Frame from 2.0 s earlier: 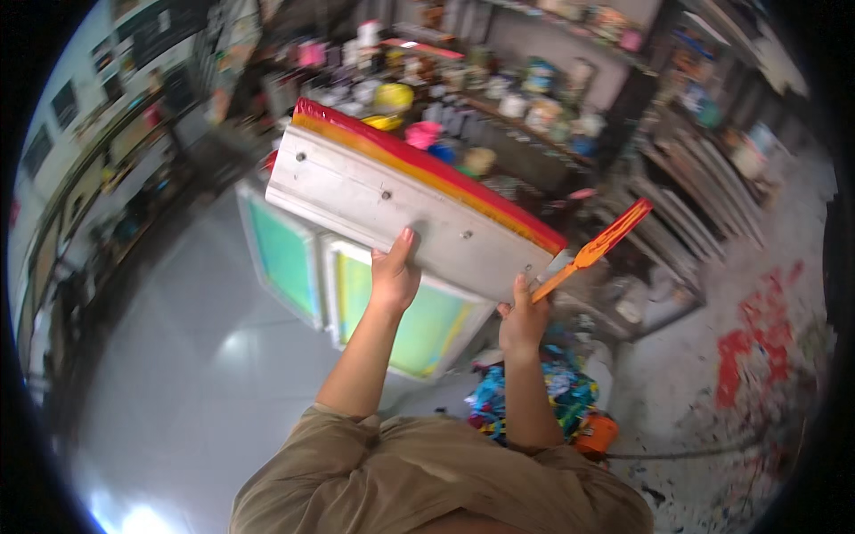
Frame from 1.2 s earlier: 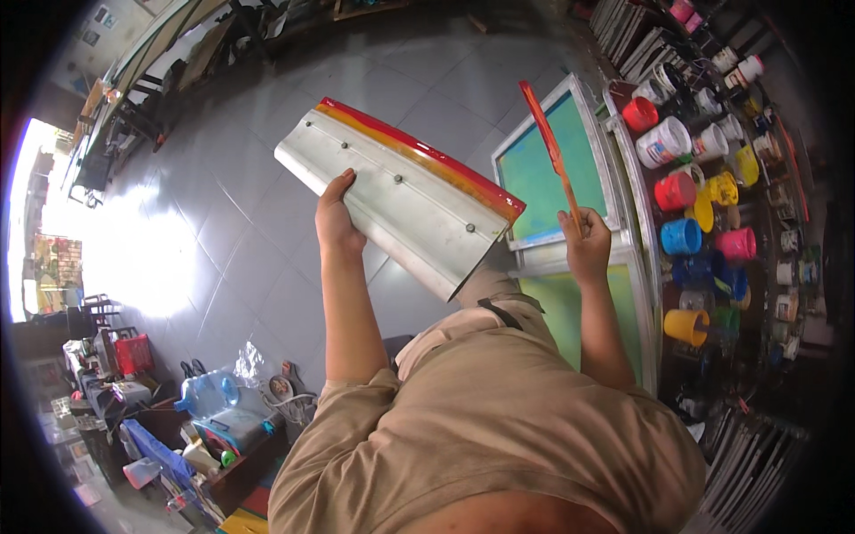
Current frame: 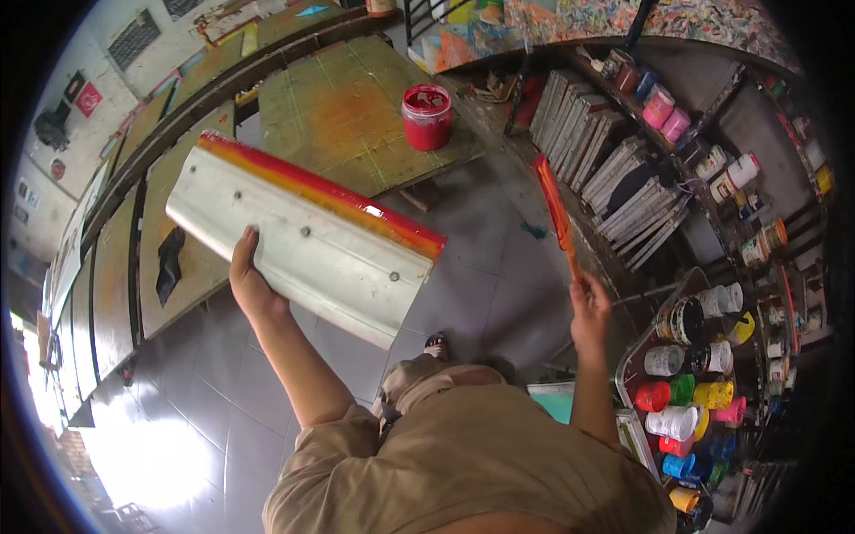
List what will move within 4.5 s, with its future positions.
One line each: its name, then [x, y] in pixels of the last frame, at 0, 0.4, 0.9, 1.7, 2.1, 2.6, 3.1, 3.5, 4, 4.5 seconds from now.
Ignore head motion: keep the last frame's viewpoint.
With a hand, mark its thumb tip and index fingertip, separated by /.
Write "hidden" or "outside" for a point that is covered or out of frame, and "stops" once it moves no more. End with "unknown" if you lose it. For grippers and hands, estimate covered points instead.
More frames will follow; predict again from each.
metal-handled squeegee with orange blade: [303, 235] [343, 161] [329, 129] [316, 110] [315, 109] [298, 116] [293, 119] [305, 113] [305, 116] [312, 105]
ink-smeared orange spatula: [561, 224] [528, 154] [520, 159] [485, 108] [482, 50] [475, 88] [481, 106] [484, 122] [488, 124] [485, 112]
left hand: [250, 231]/[256, 218] [295, 125]/[304, 126] [277, 91]/[284, 92] [272, 79]/[276, 80] [273, 78]/[276, 82] [256, 87]/[258, 86] [250, 89]/[253, 91] [259, 89]/[259, 88] [256, 88]/[252, 91] [266, 76]/[263, 75]
right hand: [575, 283]/[575, 274] [582, 192]/[578, 181] [581, 133]/[571, 117] [532, 84]/[524, 73] [534, 68]/[524, 69] [532, 82]/[524, 68] [537, 90]/[527, 74] [540, 103]/[530, 89] [542, 102]/[533, 87] [539, 83]/[528, 68]

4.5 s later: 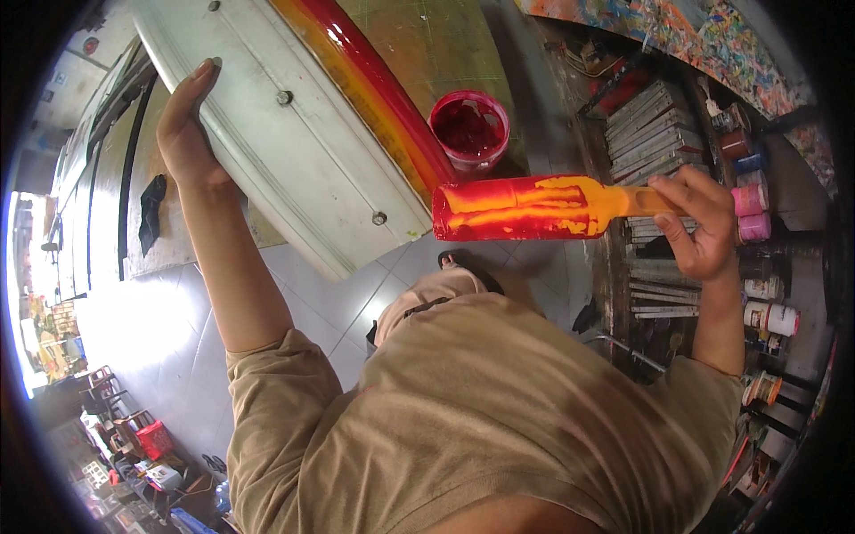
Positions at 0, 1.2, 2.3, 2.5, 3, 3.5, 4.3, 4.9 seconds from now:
metal-handled squeegee with orange blade: [291, 107] [254, 102] [204, 54] [207, 53] [207, 67] [213, 70] [213, 149] [277, 193]
ink-smeared orange spatula: [554, 207] [509, 147] outside outside outside hidden [644, 1] [573, 163]
left hand: [208, 73]/[222, 51] [177, 132]/[204, 75] [187, 157]/[193, 108] [191, 166]/[193, 115] [192, 177]/[193, 123] [200, 179]/[201, 125] [180, 180]/[182, 157] [217, 209]/[225, 191]
right hand: [656, 214]/[657, 179] [643, 150]/[643, 101] [679, 30]/outside [686, 9]/outside unknown

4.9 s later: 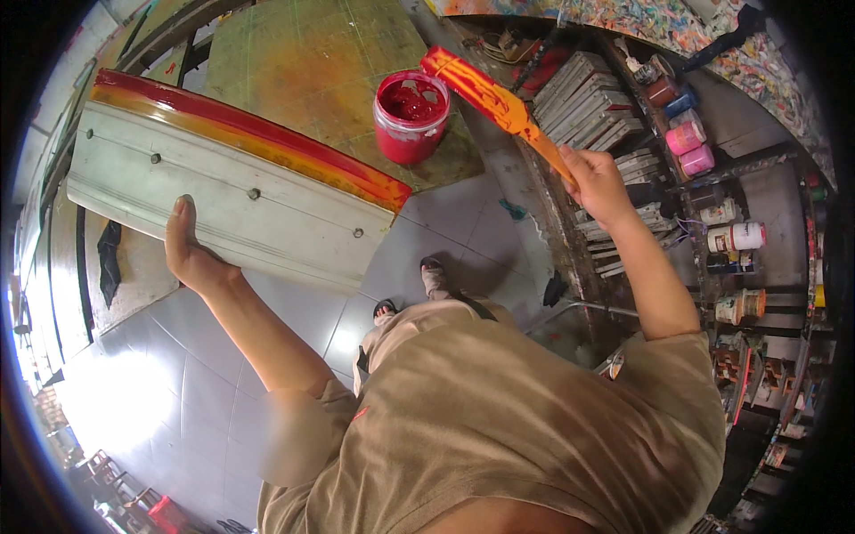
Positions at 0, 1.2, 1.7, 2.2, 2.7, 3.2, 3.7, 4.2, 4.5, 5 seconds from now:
metal-handled squeegee with orange blade: [234, 184] [297, 334] [425, 352] [508, 309] [505, 300] [498, 295] [493, 287] [507, 289] [509, 288] [500, 288]
ink-smeared orange spatula: [505, 111] [347, 56] [309, 104] [305, 135] [298, 135] [287, 109] [281, 97] [301, 107] [315, 94] [327, 54]
left hand: [177, 206]/[184, 190] [258, 399]/[238, 386] [456, 423]/[424, 436] [560, 354]/[527, 376] [561, 342]/[530, 368] [556, 336]/[524, 362] [553, 328]/[522, 356] [564, 327]/[536, 351] [567, 325]/[539, 349] [556, 324]/[529, 348]
right hand: [562, 146]/[557, 176] [356, 9]/[378, 3] [280, 67]/[283, 51] [268, 99]/[266, 84] [264, 101]/[264, 93] [258, 65]/[256, 57] [251, 47]/[249, 43] [282, 48]/[280, 51] [304, 38]/[297, 40] outside

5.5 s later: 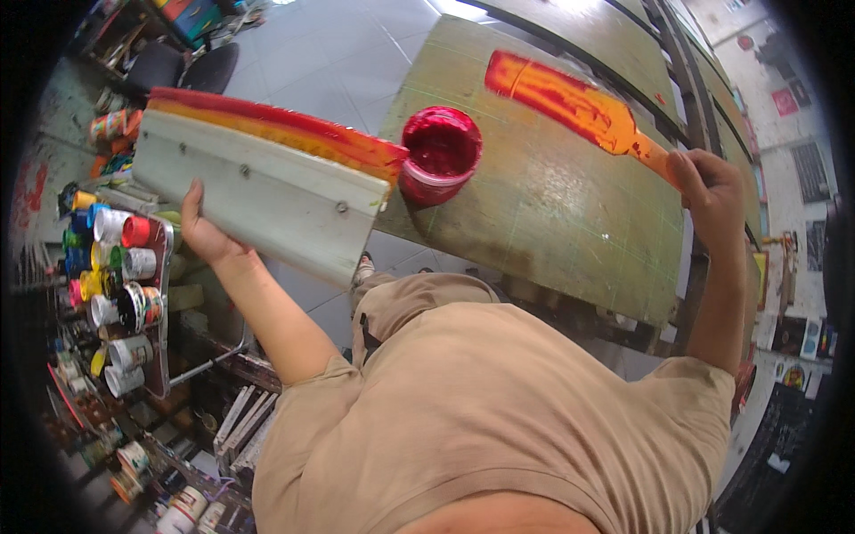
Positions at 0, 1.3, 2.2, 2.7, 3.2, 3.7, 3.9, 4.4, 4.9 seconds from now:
metal-handled squeegee with orange blade: [262, 180] [179, 107] [179, 102] [184, 104] [195, 100] [173, 95] [178, 89] [175, 88] [137, 87]
ink-smeared orange spatula: [588, 115] [446, 103] [442, 105] [460, 107] [445, 98] [434, 86] [416, 75] [374, 51] [335, 30]
left hand: [193, 180]/[201, 161] [117, 152]/[123, 131] [110, 149]/[119, 127] [121, 142]/[133, 116] [130, 135]/[146, 106] [139, 135]/[140, 112] [143, 134]/[143, 107] [153, 134]/[143, 124] [156, 133]/[142, 119]
right hand: [668, 153]/[667, 166] [514, 225]/[517, 190] [508, 227]/[511, 192] [579, 223]/[562, 179] [581, 213]/[553, 161] [564, 197]/[540, 150] [558, 193]/[527, 144] [537, 182]/[493, 115] [518, 155]/[462, 82]

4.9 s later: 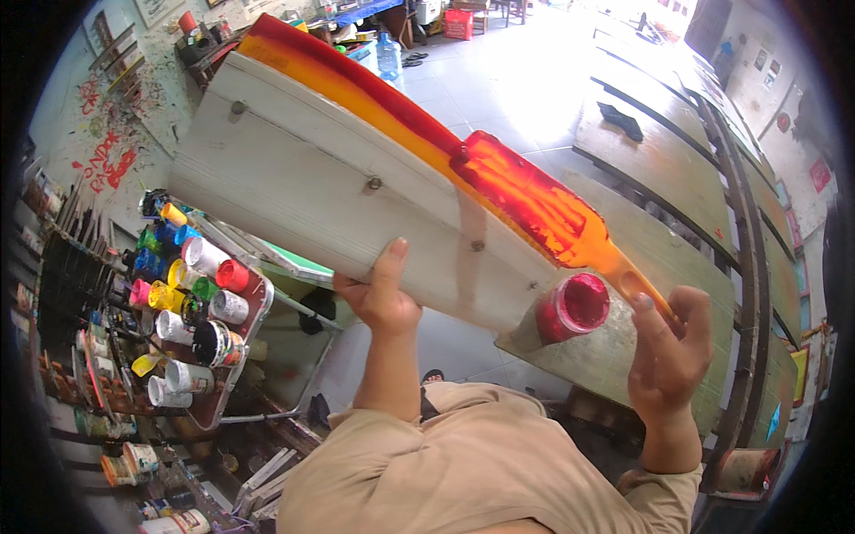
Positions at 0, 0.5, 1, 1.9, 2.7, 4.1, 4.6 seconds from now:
metal-handled squeegee with orange blade: [374, 187] [371, 183] [370, 170] [371, 164] [376, 162] [381, 309] [377, 309]
ink-smeared orange spatula: [561, 223] [546, 208] [534, 187] [496, 126] [485, 59] [642, 320] [639, 335]
left hand: [396, 244]/[371, 219] [398, 242]/[382, 223] [408, 238]/[389, 220] [413, 240]/[392, 224] [426, 238]/[410, 227] [307, 314]/[301, 292] [301, 318]/[297, 296]
right hand: [650, 327]/[641, 294] [635, 312]/[629, 281] [638, 307]/[629, 260] [634, 254]/[623, 217] [644, 207]/[641, 168] [692, 333]/[685, 325] [692, 347]/[688, 335]

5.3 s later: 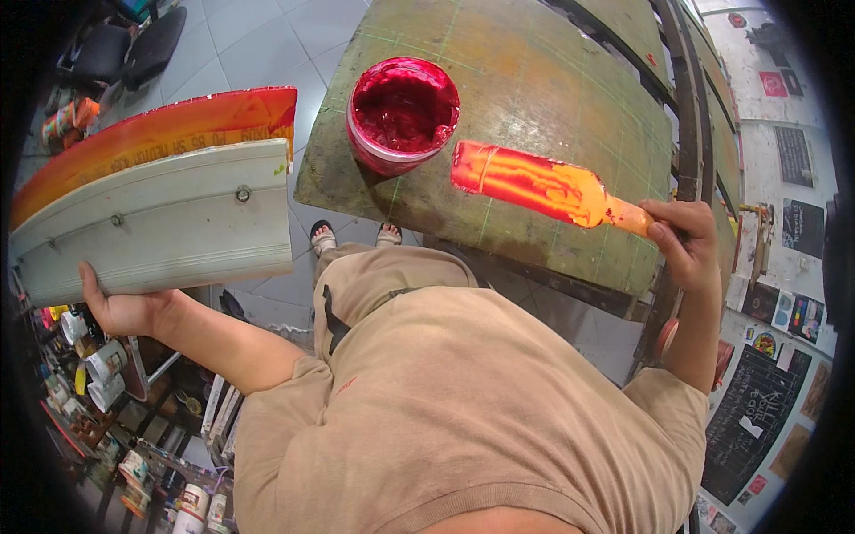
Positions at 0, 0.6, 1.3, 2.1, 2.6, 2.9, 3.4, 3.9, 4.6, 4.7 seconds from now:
metal-handled squeegee with orange blade: [160, 200] [157, 205] [165, 202] [231, 121] [303, 96] [268, 119] [206, 137] [199, 131] [213, 103] [221, 91]
ink-smeared orange spatula: [558, 191] [568, 148] [572, 113] outside outside outside [330, 22] [428, 76] outside outside
left hand: [83, 264]/[81, 237] [84, 276]/[79, 248] [85, 266]/[82, 238] [117, 146]/[137, 113] [145, 76]/[186, 34] [123, 82]/[161, 38] [83, 89]/[122, 43] [91, 86]/[136, 36] [115, 54]/[170, 7] [123, 45]/outside
right hand: [649, 227]/[644, 208] [649, 224]/[652, 203] [657, 195]/[653, 175] [621, 92]/[589, 102] [585, 57]/[538, 44] [552, 60]/[509, 50] [536, 101]/[502, 79] [590, 166]/[566, 139] [621, 136]/[607, 89] [584, 126]/[565, 74]

